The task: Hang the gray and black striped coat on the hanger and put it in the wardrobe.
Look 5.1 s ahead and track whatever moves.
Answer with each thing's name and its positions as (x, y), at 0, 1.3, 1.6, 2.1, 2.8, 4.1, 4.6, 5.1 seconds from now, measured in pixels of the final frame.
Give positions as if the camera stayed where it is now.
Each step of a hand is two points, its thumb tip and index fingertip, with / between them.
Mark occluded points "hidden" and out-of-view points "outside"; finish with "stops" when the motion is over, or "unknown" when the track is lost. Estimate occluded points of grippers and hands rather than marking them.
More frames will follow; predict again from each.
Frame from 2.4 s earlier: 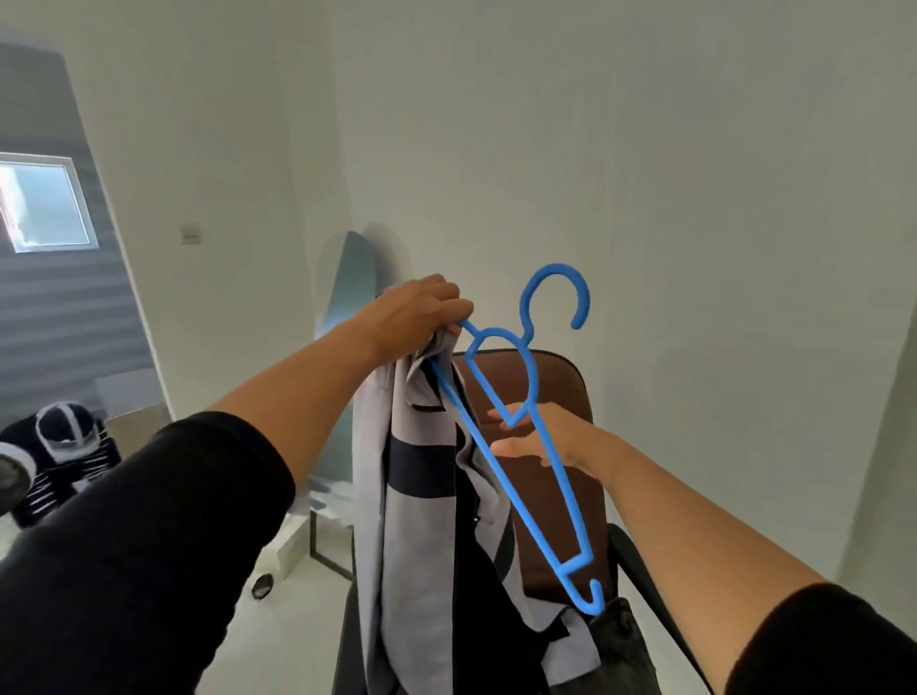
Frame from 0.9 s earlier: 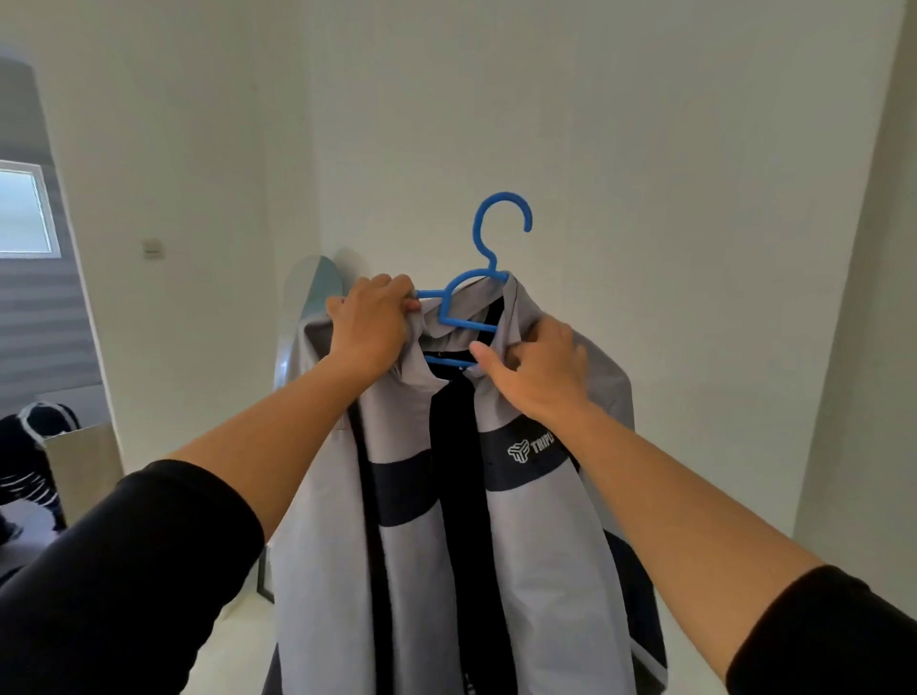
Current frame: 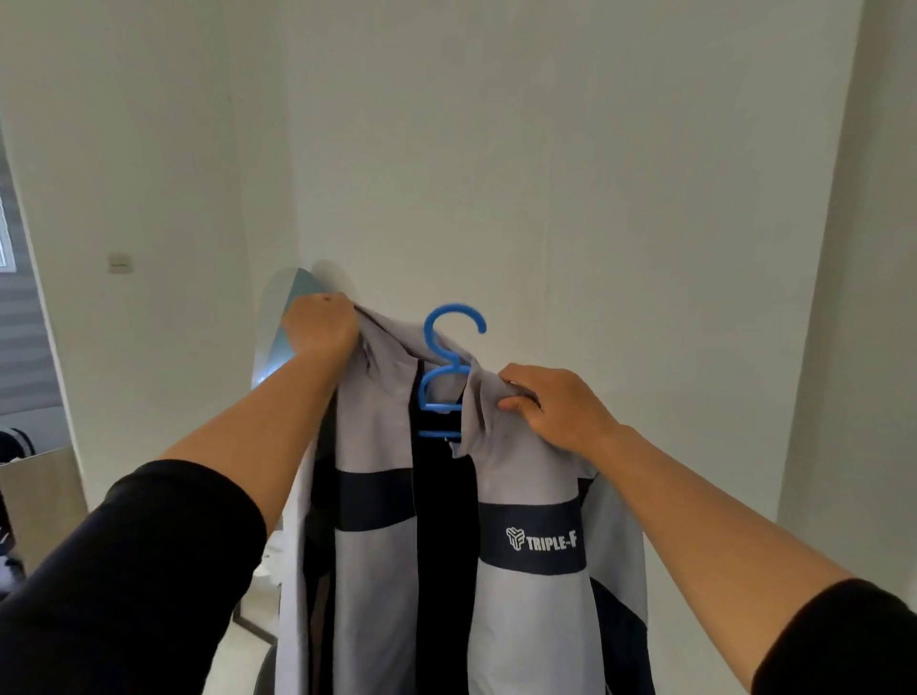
gray and black striped coat: (458, 530) (493, 514) (545, 524) (750, 585) outside outside hidden hidden
blue plastic hanger: (444, 390) (510, 342) (579, 339) (912, 388) outside hidden hidden hidden
left hand: (332, 295)/(339, 310) (476, 314)/(482, 281) (477, 333)/(474, 341) (725, 334)/(711, 342) outside outside unknown
right hand: (502, 392)/(513, 395) (547, 337)/(552, 332) (622, 336)/(626, 322) outside/(898, 287) outside unknown

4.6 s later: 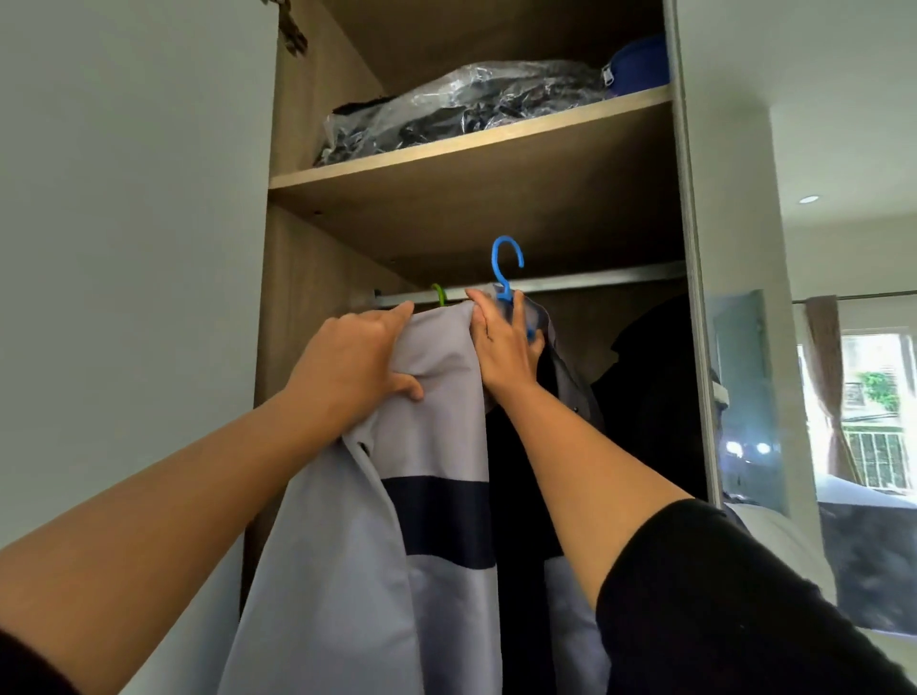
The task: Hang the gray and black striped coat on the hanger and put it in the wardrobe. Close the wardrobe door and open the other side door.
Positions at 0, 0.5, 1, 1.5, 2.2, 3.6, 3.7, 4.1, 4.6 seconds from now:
gray and black striped coat: (437, 523) (450, 479) (452, 503) (413, 600) (488, 609) (488, 609) (488, 609) hidden hidden
blue plastic hanger: (512, 308) (515, 311) (511, 332) (521, 320) (521, 320) (521, 320) (521, 320) hidden hidden
white wardrobe door: (129, 373) (129, 373) (129, 373) (129, 373) (129, 373) outside outside outside (426, 694)
left hand: (432, 381)/(412, 289) (463, 373)/(444, 307) (468, 386)/(458, 327) (377, 442)/(370, 376) outside unknown
right hand: (479, 310)/(468, 289) (489, 307)/(483, 293) (480, 332)/(485, 332) (426, 408)/(439, 364) outside unknown

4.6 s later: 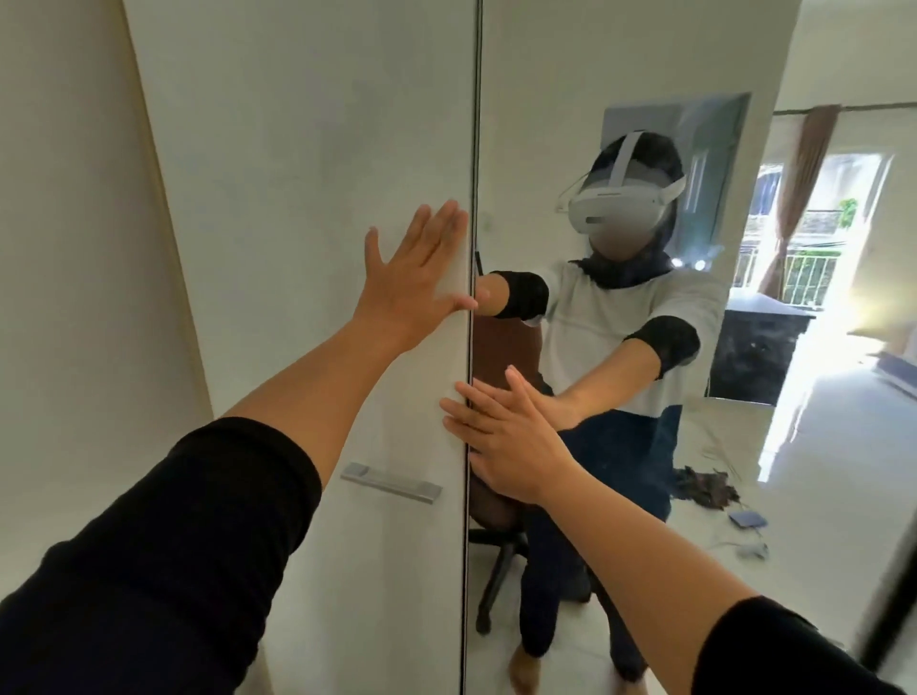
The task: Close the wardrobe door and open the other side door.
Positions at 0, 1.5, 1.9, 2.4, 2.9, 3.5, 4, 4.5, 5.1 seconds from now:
white wardrobe door: (351, 387) hidden hidden hidden hidden hidden (357, 433) stops
left hand: (476, 297)/(457, 208) outside unknown
right hand: (464, 446)/(446, 412) outside outside unknown

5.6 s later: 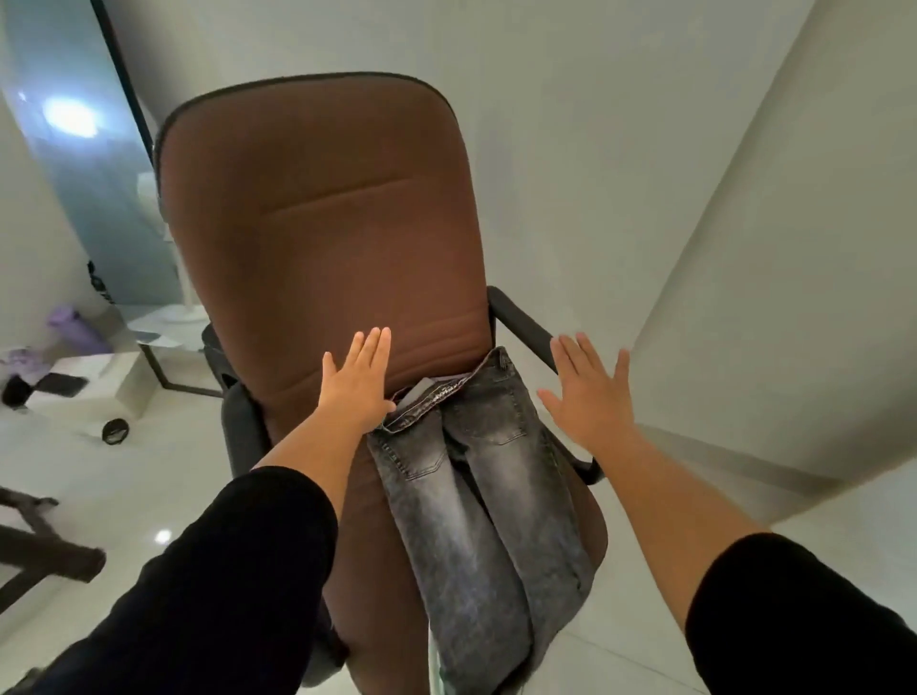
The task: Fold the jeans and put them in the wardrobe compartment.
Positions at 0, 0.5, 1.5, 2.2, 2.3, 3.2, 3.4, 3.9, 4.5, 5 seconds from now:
gray jeans: (487, 523) (487, 523) (477, 495) (503, 424) (518, 411) (677, 502) (720, 559) (741, 642) (827, 691) outside
left hand: (394, 400)/(381, 326) (413, 431)/(395, 382) (390, 390)/(376, 382) (384, 210)/(376, 208) (405, 150)/(393, 139) (497, 179)/(543, 179) (491, 170)/(539, 164) (440, 215)/(505, 217) (539, 180)/(570, 169) (485, 75)/(534, 39)
right hand: (541, 380)/(557, 331) (480, 392)/(483, 363) (493, 380)/(493, 346) (522, 246)/(530, 245) (524, 205)/(530, 203) (714, 204)/(680, 197) (685, 225)/(607, 204) (739, 206)/(701, 214) (741, 225)/(747, 109) (843, 100)/outside

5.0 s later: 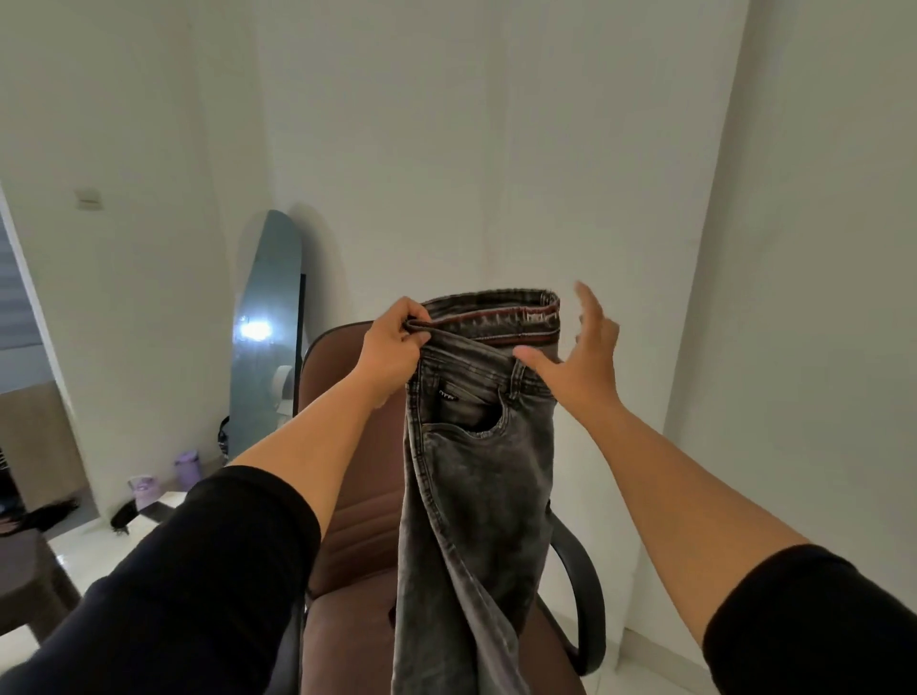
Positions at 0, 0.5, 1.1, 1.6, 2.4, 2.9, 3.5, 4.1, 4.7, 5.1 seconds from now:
gray jeans: (473, 494) (478, 467) (466, 477) (436, 476) (439, 474) (449, 464) (425, 471) (443, 468) (406, 455) (421, 456)
left hand: (421, 334)/(428, 328) (414, 308)/(358, 287) (413, 314)/(426, 293) (396, 316)/(398, 297) (404, 352)/(398, 324) (422, 316)/(417, 285) (386, 324)/(404, 298) (372, 304)/(372, 284) (346, 292)/(353, 265) (359, 296)/(361, 261)
right hand: (516, 346)/(568, 288) (505, 336)/(505, 346) (522, 337)/(538, 328) (486, 362)/(494, 318) (503, 369)/(556, 384) (490, 349)/(537, 318) (474, 349)/(510, 293) (541, 326)/(496, 331) (522, 328)/(466, 325) (443, 346)/(434, 347)

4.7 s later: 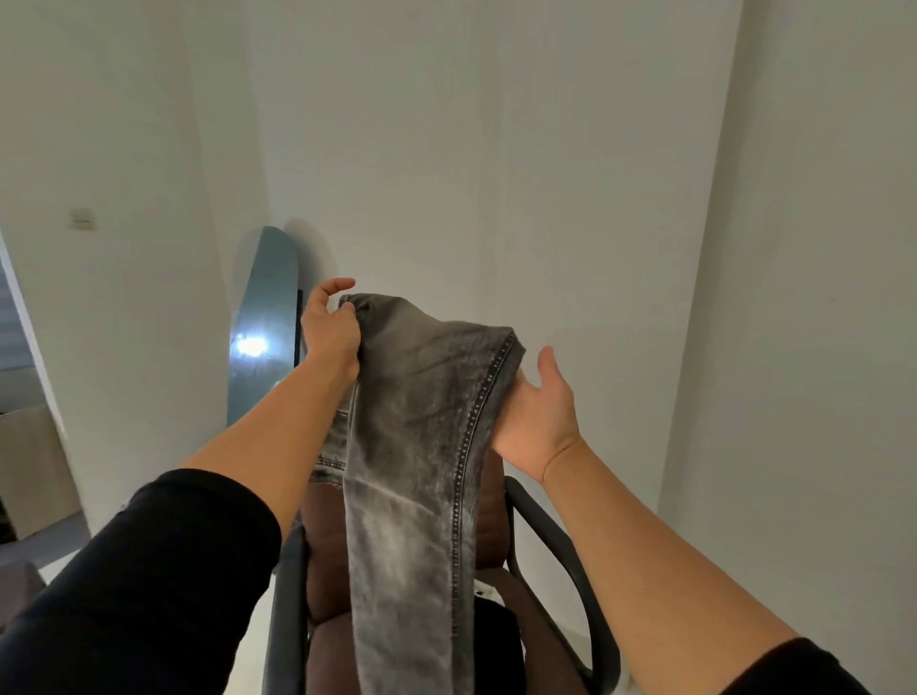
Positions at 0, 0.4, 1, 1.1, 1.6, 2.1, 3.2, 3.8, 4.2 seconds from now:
gray jeans: (415, 480) (431, 480) (421, 504) (435, 517) (468, 498) (476, 508) (434, 619) (439, 677) (452, 607)
left hand: (350, 312)/(357, 285) (364, 316)/(365, 280) (391, 336)/(380, 309) (380, 362)/(372, 330) (423, 324)/(388, 314) (442, 319)/(437, 298) (426, 426)/(394, 383) (404, 522)/(407, 457) (434, 500)/(434, 465)
right hand: (532, 346)/(475, 344) (453, 367)/(442, 367) (449, 368)/(442, 365) (454, 368)/(464, 356) (517, 364)/(502, 328) (502, 402)/(546, 342) (475, 494)/(452, 429) (485, 525)/(483, 461) (487, 501)/(490, 464)

